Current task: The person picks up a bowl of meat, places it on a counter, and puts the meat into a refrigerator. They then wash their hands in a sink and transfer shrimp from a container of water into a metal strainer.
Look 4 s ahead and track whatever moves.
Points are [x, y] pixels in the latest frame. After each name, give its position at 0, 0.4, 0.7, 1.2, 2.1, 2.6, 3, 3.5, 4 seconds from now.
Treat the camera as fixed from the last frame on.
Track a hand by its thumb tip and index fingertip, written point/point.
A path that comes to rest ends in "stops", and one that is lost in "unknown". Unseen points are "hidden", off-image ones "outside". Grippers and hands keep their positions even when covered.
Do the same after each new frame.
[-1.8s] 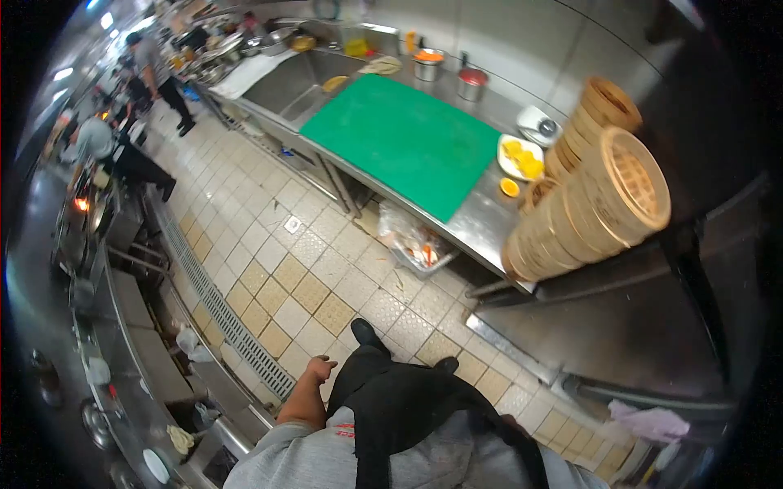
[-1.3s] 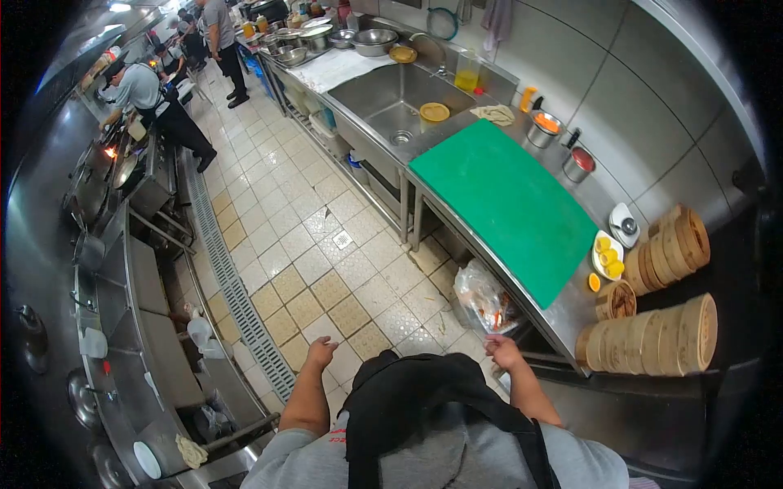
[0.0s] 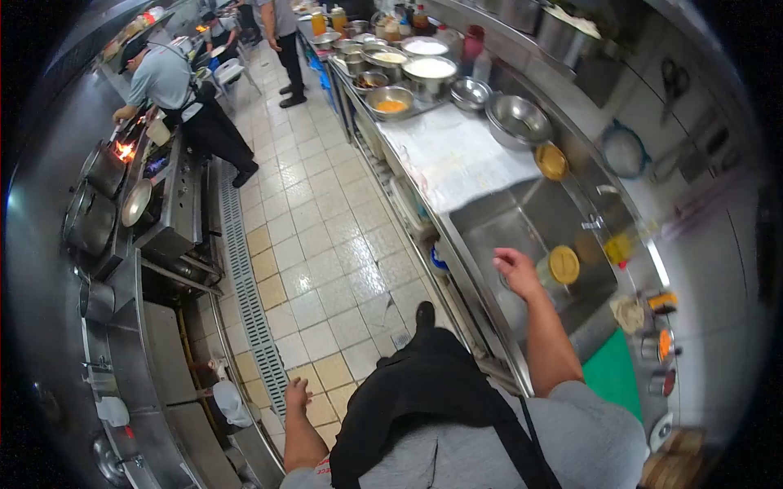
perforated metal strainer bowl: [517, 120] [517, 120] [516, 117] [522, 83] [281, 100] [282, 69] [286, 54] [298, 58] [295, 51]
left hand: [307, 382]/[303, 381] [317, 319]/[310, 321] [316, 342]/[313, 346] [254, 263]/[250, 262] [260, 239]/[259, 230] [241, 116]/[240, 121] [250, 112]/[249, 117] [243, 115]/[244, 118] [241, 64]/[239, 68]
right hand: [496, 262]/[497, 252] [509, 136]/[514, 124] [502, 125]/[504, 123] [512, 61]/[518, 64] [278, 84]/[282, 86] [278, 58]/[281, 58] [282, 43]/[284, 43] [290, 49]/[293, 49] [289, 41]/[294, 42]

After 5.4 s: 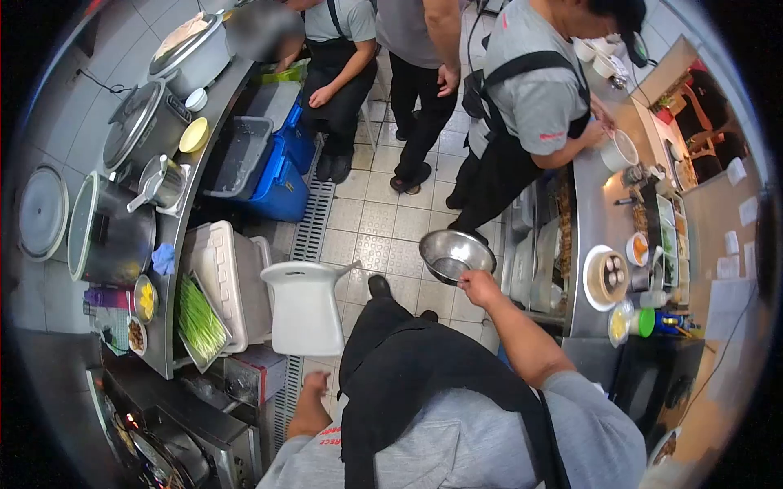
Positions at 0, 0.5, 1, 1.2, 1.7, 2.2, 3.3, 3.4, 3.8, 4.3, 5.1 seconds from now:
perforated metal strainer bowl: [456, 257] [418, 162] [423, 102] [423, 92] [425, 67] [413, 42] [405, 23] [410, 17] [441, 17] [452, 20] [476, 21]
left hand: [331, 377]/[329, 371] [303, 264]/[300, 261] [316, 203]/[314, 207] [320, 180]/[317, 185] [365, 53]/[366, 55] outside outside outside outside outside outside
right hand: [460, 284]/[463, 280] [420, 176]/[423, 174] [421, 111]/[425, 112] [422, 99]/[427, 101] [427, 74]/[431, 77] [421, 46]/[424, 49] [411, 26]/[412, 29] [415, 19]/[417, 23] [439, 19]/[443, 21] [454, 22]/[456, 25] [475, 22]/[478, 24]

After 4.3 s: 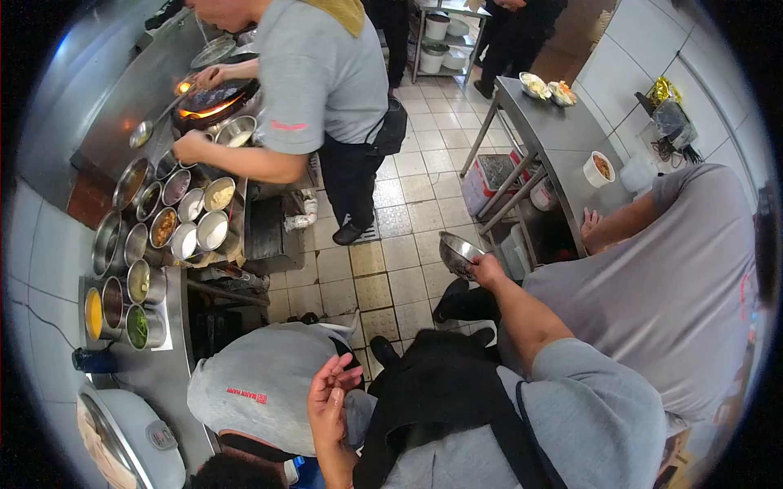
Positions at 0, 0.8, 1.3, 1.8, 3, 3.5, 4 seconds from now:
perforated metal strainer bowl: [461, 256] [474, 196] [476, 111] [502, 44] [516, 92] [512, 49] [514, 33]
left hand: [340, 388]/[336, 358] [392, 168]/[386, 161] [446, 96]/[447, 94] [463, 52]/[460, 55] [459, 44]/[454, 47] [501, 23]/[500, 27] [495, 11]/[495, 14]
right hand: [468, 268]/[470, 266] [478, 205]/[480, 205] [488, 123]/[488, 127] [517, 59]/[514, 60] [517, 92]/[517, 95] [515, 50]/[515, 53] [515, 35]/[516, 37]

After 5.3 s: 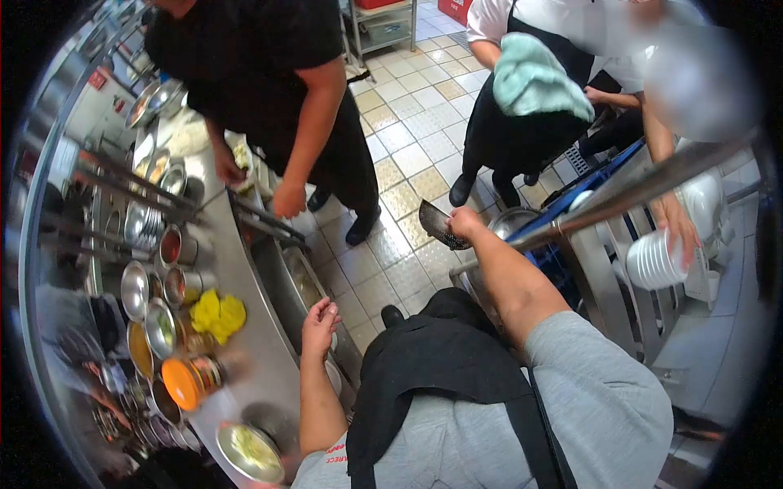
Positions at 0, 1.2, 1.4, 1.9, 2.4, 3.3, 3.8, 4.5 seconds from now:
perforated metal strainer bowl: [442, 225] [437, 87] [447, 66] [397, 48] [487, 24] [527, 7] [512, 32] [500, 45]
left hand: [334, 308]/[329, 301] [337, 169]/[337, 172] [360, 162]/[360, 165] [356, 176]/[353, 178] [436, 10]/[430, 9] [522, 11]/[521, 5] [514, 35]/[511, 33] [507, 47]/[502, 45]
right hand: [445, 222]/[450, 222] [444, 83]/[447, 86] [451, 64]/[453, 67] [405, 49]/[407, 52] [490, 27]/[491, 30] [560, 8]/[567, 5] [557, 53]/[560, 54] [543, 64]/[543, 64]

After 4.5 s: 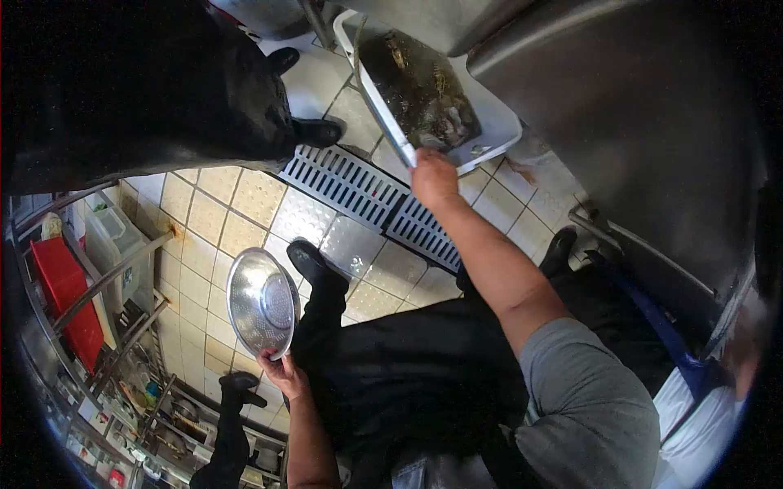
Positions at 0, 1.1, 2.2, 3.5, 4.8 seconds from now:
perforated metal strainer bowl: [263, 303] [283, 247] [282, 228] [275, 120] [293, 119]
blue and white cooler tub with rope handle: [425, 93] [421, 147] [402, 143] [411, 142] [411, 142]
handful of raw shrimp: hidden hidden hidden [409, 190] [314, 117]
left hand: [284, 347]/[273, 349] [294, 289]/[281, 291] [288, 272]/[271, 269] [234, 145]/[230, 130] [252, 149]/[251, 127]
right hand: [419, 169]/[421, 160] [432, 154]/[442, 158] [462, 185]/[460, 174] [403, 196]/[410, 200] [345, 129]/[351, 129]

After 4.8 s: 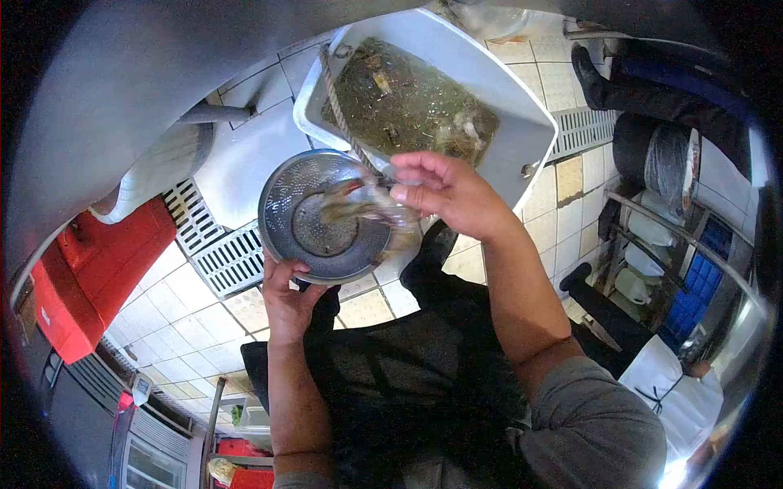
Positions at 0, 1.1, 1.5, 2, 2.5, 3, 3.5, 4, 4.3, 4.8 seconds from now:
perforated metal strainer bowl: [327, 216] [239, 194] [218, 189] [234, 178] [269, 168] [249, 198] [243, 223] [248, 220] [250, 221] [256, 216]
handful of raw shrimp: [361, 204] [247, 166] [224, 157] [243, 144] [283, 145] [266, 157] [255, 182] [260, 179] [262, 180] [269, 176]
small handful of raw shrimp: hidden hidden hidden [400, 84] [289, 110] [254, 206] [247, 229] [254, 223] [254, 225] [261, 221]
left hand: [328, 280]/[305, 269] [246, 268]/[220, 268] [235, 265]/[204, 267] [249, 259]/[214, 255] [273, 246]/[244, 241] [271, 281]/[239, 282] [270, 301]/[236, 304] [275, 299]/[239, 301] [277, 301]/[240, 303] [282, 296]/[244, 295]
right hand: [410, 184]/[406, 173] [360, 83]/[374, 67] [355, 90]/[365, 70] [408, 82]/[400, 70] [367, 69]/[335, 46] [404, 74]/[409, 74] [386, 94]/[393, 87] [404, 88]/[407, 88] [401, 96]/[404, 91] [382, 94]/[387, 93]

